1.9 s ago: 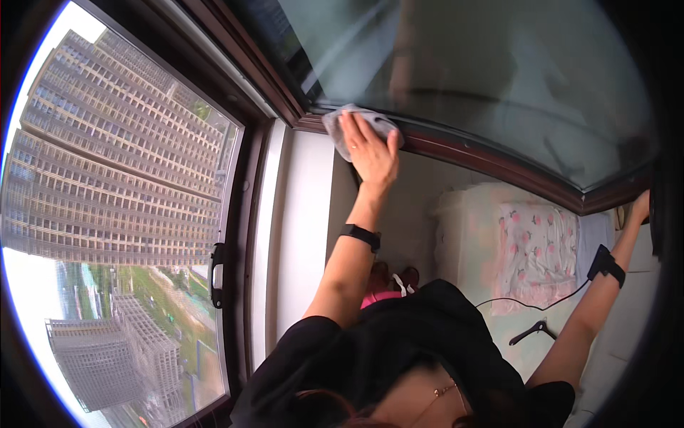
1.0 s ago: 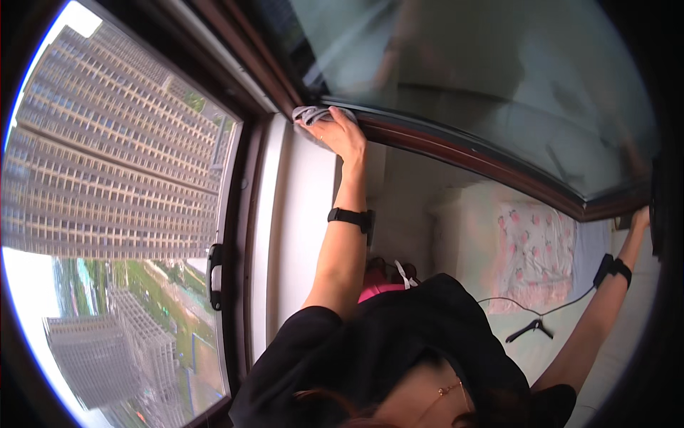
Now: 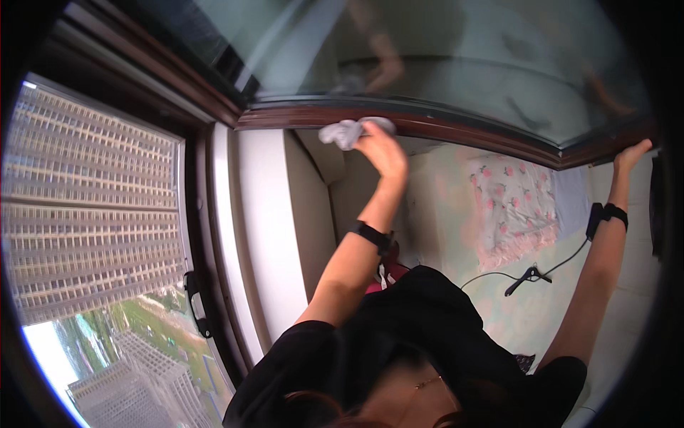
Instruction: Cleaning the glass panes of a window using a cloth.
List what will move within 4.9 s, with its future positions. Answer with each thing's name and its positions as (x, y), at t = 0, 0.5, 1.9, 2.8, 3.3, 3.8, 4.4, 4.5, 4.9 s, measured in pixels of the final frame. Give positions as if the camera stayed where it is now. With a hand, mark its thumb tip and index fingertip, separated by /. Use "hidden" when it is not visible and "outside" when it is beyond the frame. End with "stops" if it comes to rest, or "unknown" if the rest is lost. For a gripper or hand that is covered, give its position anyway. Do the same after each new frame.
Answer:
gray cleaning cloth: (351, 132) (335, 131) (548, 214) (423, 427) outside outside (253, 408) (245, 388) (206, 201)
hinged glass window sash: (417, 48) (409, 41) (494, 64) (537, 427) hidden hidden outside outside outside
left hand: (368, 118)/(342, 121) (331, 123)/(321, 121) (546, 208)/(542, 201) outside/(413, 423) outside outside outside outside outside

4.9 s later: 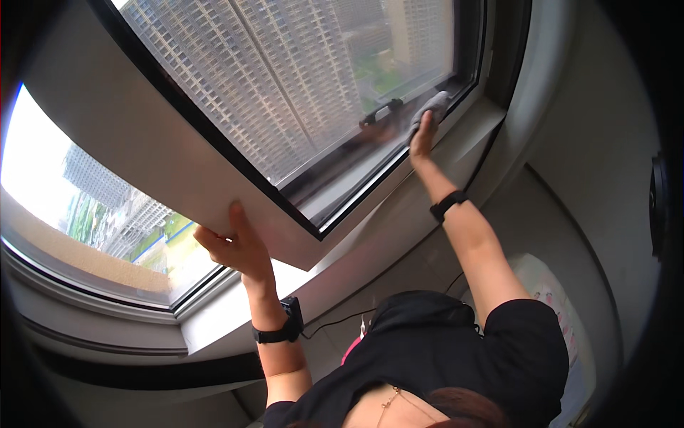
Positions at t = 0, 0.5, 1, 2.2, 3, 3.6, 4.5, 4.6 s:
gray cleaning cloth: (430, 111) (351, 170) (453, 88) (464, 7) (469, 20) (289, 174) (162, 30) (128, 86)
hinged glass window sash: (294, 70) (314, 59) (334, 29) outside (324, 29) (338, 73) (286, 19) (276, 12)
left hand: (233, 198)/(220, 214) (222, 210)/(212, 220) (184, 242)/(186, 246) (187, 241)/(191, 246) (198, 229)/(194, 230) (208, 206)/(212, 214) (203, 224)/(222, 205) (198, 230)/(220, 207)
right hand: (419, 113)/(432, 111) (336, 198)/(350, 155) (451, 87)/(460, 87) (453, 7)/(471, 8) (462, 18)/(471, 18) (302, 194)/(274, 179) (147, 68)/(109, 27) (149, 127)/(96, 111)

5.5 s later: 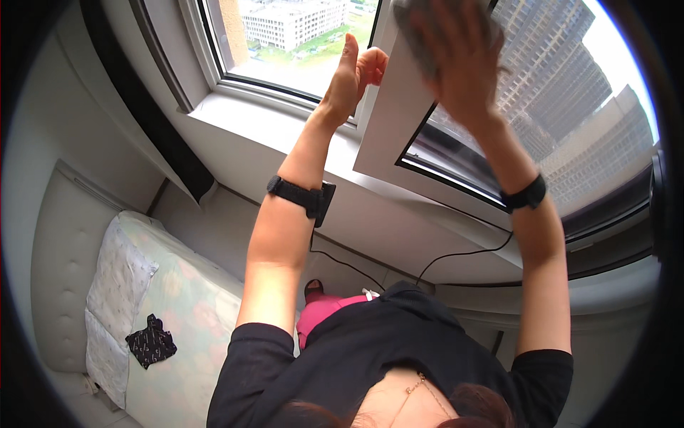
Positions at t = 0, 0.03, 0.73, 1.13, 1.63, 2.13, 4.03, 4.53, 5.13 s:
gray cleaning cloth: (440, 30) (436, 51) (427, 196) (530, 229) (582, 235) hidden hidden hidden hidden
hinged glass window sash: (540, 75) (541, 77) (524, 116) (525, 106) (560, 88) (567, 62) (597, 46) hidden hidden
left hand: (349, 33)/(392, 70) (351, 32)/(394, 69) (357, 51)/(363, 56) (308, 47)/(306, 38) (300, 55)/(296, 44) (290, 63)/(287, 52) (371, 57)/(346, 66) unknown
right hand: (426, 56)/(418, 15) (418, 80)/(408, 42) (426, 206)/(416, 191) (516, 223)/(540, 226) (591, 230)/(588, 242) unknown

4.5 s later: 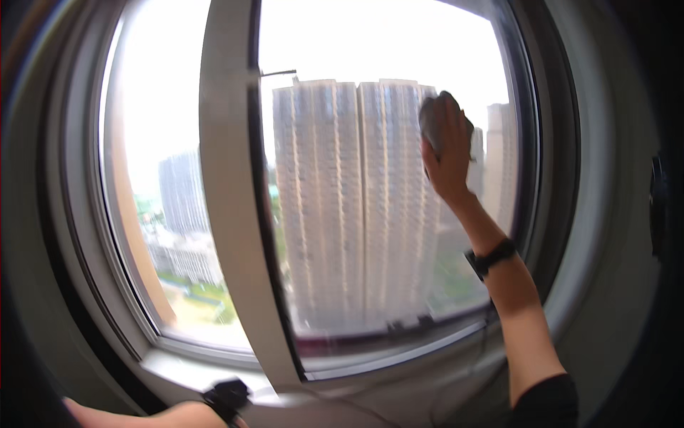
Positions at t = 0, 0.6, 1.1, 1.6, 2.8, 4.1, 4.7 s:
gray cleaning cloth: (440, 120) (358, 109) (499, 108) (292, 69) (405, 6) outside (476, 19)
hinged glass window sash: (385, 166) (385, 166) (384, 143) (391, 139) (380, 143) (399, 133) (388, 114)
right hand: (422, 138)/(435, 106) (352, 131)/(343, 101) (485, 99)/(507, 96) (286, 94)/(277, 69) (404, 2)/outside (447, 9)/(450, 4) outside

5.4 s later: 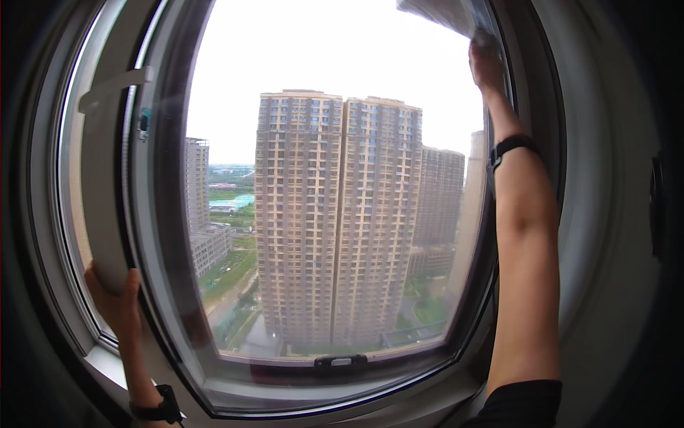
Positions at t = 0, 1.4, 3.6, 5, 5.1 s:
gray cleaning cloth: (484, 45) (459, 31) (375, 392) (485, 259) (466, 327)
hinged glass window sash: (321, 171) (319, 168) (308, 301) (311, 272) (314, 273)
left hand: (130, 269)/(98, 255) (135, 271)/(105, 261) (138, 241)/(107, 237) (113, 242)/(95, 235) (115, 241)/(96, 230)
right hand: (471, 42)/(475, 31) (444, 29)/(466, 22) (354, 387)/(381, 390) (468, 274)/(493, 255) (448, 335)/(471, 324)

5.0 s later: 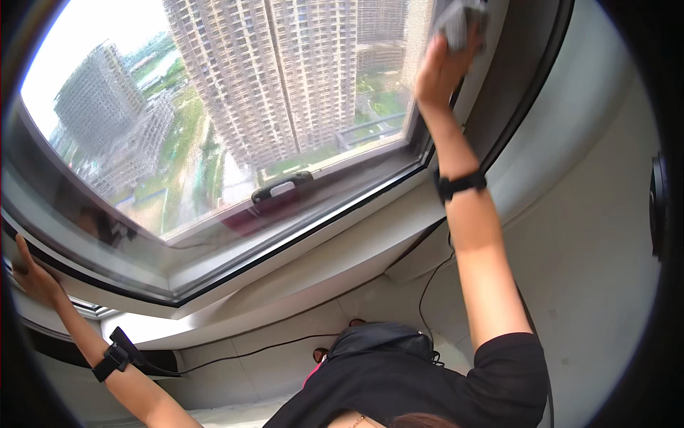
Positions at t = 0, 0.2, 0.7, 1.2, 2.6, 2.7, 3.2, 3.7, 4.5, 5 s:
gray cleaning cloth: (462, 24) (440, 121) (443, 67) hidden hidden hidden (360, 189) outside (331, 186) outside
hinged glass window sash: (219, 86) (221, 87) (213, 98) (220, 103) (197, 102) (208, 103) (208, 95) (205, 78) (209, 40) (163, 75)
right hand: (437, 40)/(472, 22) (417, 131)/(447, 118) (418, 70)/(450, 55) outside outside outside (337, 207)/(363, 175) unknown

